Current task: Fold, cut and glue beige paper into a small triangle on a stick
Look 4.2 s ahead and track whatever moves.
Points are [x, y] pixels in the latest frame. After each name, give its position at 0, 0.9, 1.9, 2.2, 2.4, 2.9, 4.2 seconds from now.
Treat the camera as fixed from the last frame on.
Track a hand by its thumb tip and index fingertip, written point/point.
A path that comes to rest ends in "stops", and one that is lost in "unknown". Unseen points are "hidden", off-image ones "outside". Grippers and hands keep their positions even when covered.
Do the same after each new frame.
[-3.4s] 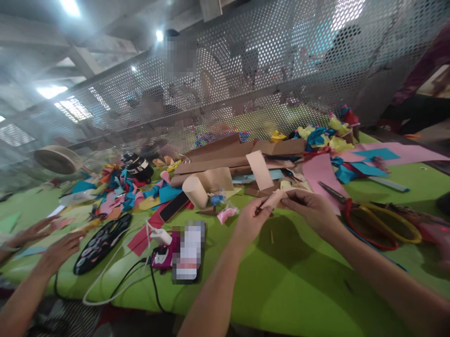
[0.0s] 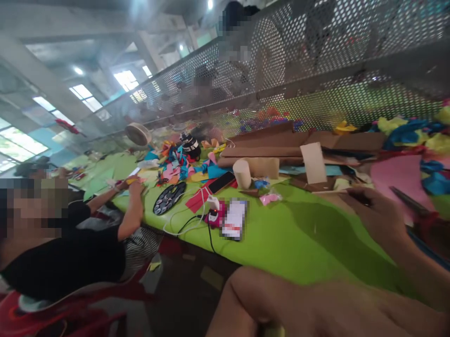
small beige paper triangle: [330, 193] [331, 190] [326, 185] [326, 185] [326, 185] [327, 185] [334, 189]
right hand: [338, 192]/[344, 195] [338, 190]/[341, 193] [334, 193]/[332, 192] [339, 191]/[339, 197] [339, 192]/[338, 199] [338, 188]/[337, 199] [343, 190]/[339, 194]

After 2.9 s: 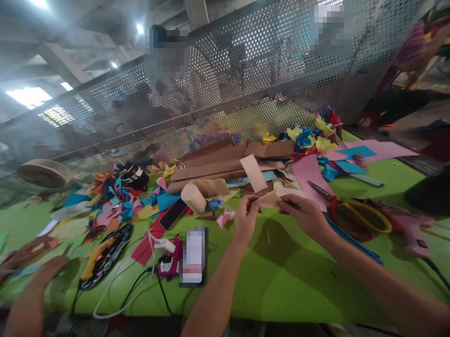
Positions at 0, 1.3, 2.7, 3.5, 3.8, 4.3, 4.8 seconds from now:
small beige paper triangle: [267, 199] [273, 202] [274, 206] [263, 199] stops
pink hot glue gun: [410, 227] [410, 227] [410, 227] [447, 222] outside [355, 212] [325, 207]
left hand: [259, 200]/[261, 200] [263, 202]/[265, 208] [265, 208]/[266, 209] [260, 200]/[257, 201] stops
right hand: [275, 202]/[278, 210] [278, 203]/[278, 205] [411, 296]/[394, 287] [428, 230]/[442, 229] [422, 233]/[418, 228] [342, 221]/[344, 212] [310, 216]/[307, 211]

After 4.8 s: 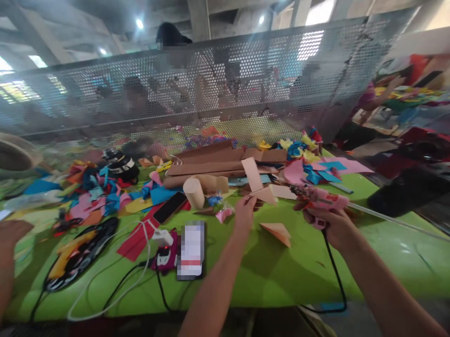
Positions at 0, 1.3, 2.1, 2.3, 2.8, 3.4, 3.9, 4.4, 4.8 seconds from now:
small beige paper triangle: [265, 195] [257, 199] stops
pink hot glue gun: [321, 200] [279, 211] stops
left hand: [258, 196]/[260, 199] [251, 205]/[257, 209] [250, 205]/[255, 212] [250, 205]/[255, 210] [250, 206]/[254, 211] [249, 206]/[253, 213] [249, 205]/[254, 211] [249, 205]/[255, 209] [248, 204]/[255, 207]
right hand: [308, 208]/[304, 205] [271, 217]/[270, 225] stops

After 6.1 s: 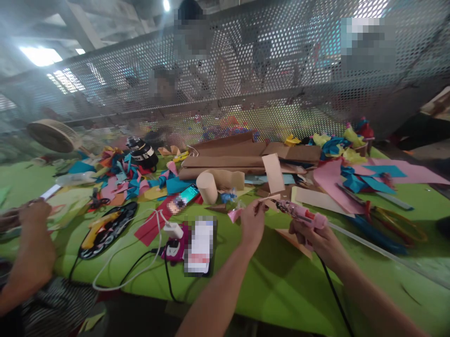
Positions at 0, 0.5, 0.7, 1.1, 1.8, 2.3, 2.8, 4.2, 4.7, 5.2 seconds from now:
pink hot glue gun: [304, 217] [305, 216] [306, 216] [306, 216] [309, 214] [312, 212] [313, 212] [311, 213] [308, 215] [317, 210]
right hand: [293, 221]/[291, 234] [293, 221]/[291, 233] [294, 220]/[292, 233] [294, 220]/[292, 234] [297, 218]/[295, 233] [300, 214]/[297, 230] [299, 215]/[298, 230] [298, 216]/[296, 232] [295, 218]/[293, 234] [305, 213]/[301, 228]

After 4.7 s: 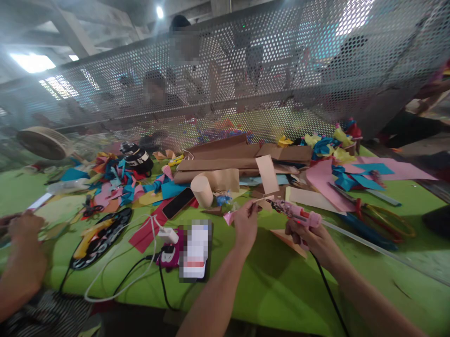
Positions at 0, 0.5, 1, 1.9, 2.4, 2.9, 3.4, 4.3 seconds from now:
small beige paper triangle: [265, 201] [265, 200] [264, 198] [267, 199] [267, 201] [266, 201] [272, 205] [275, 207]
folded beige paper piece: [290, 241] [290, 241] [290, 241] [290, 241] [290, 241] [287, 242] [283, 220] [284, 214]
pink hot glue gun: [299, 215] [306, 209] [389, 221] [404, 256] [408, 262] stops
left hand: [257, 204]/[262, 204] [256, 201]/[259, 203] [256, 198]/[257, 200] [259, 200]/[259, 202] [260, 200]/[261, 203] [259, 201]/[261, 204] [263, 205]/[265, 208] [268, 209]/[272, 210]
right hand: [288, 219]/[287, 234] [297, 213]/[295, 228] [380, 213]/[370, 223] [402, 262]/[420, 278] [409, 261]/[427, 275] [290, 240]/[290, 235] [286, 214]/[290, 217] [283, 209]/[284, 211]

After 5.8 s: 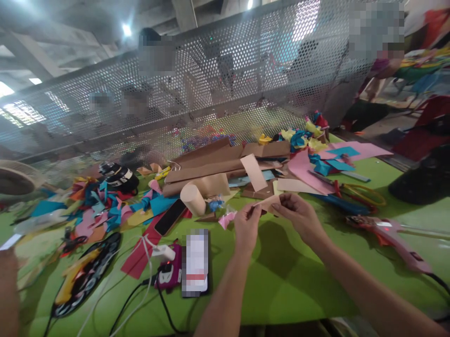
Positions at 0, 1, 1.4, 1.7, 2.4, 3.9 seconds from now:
small beige paper triangle: [268, 202] [271, 205] [271, 205] [272, 205] [272, 209] [270, 211]
left hand: [262, 205]/[265, 206] [265, 206]/[268, 206] [266, 207]/[269, 206] [266, 207]/[268, 206] [270, 210]/[270, 208] [270, 213]/[270, 211]

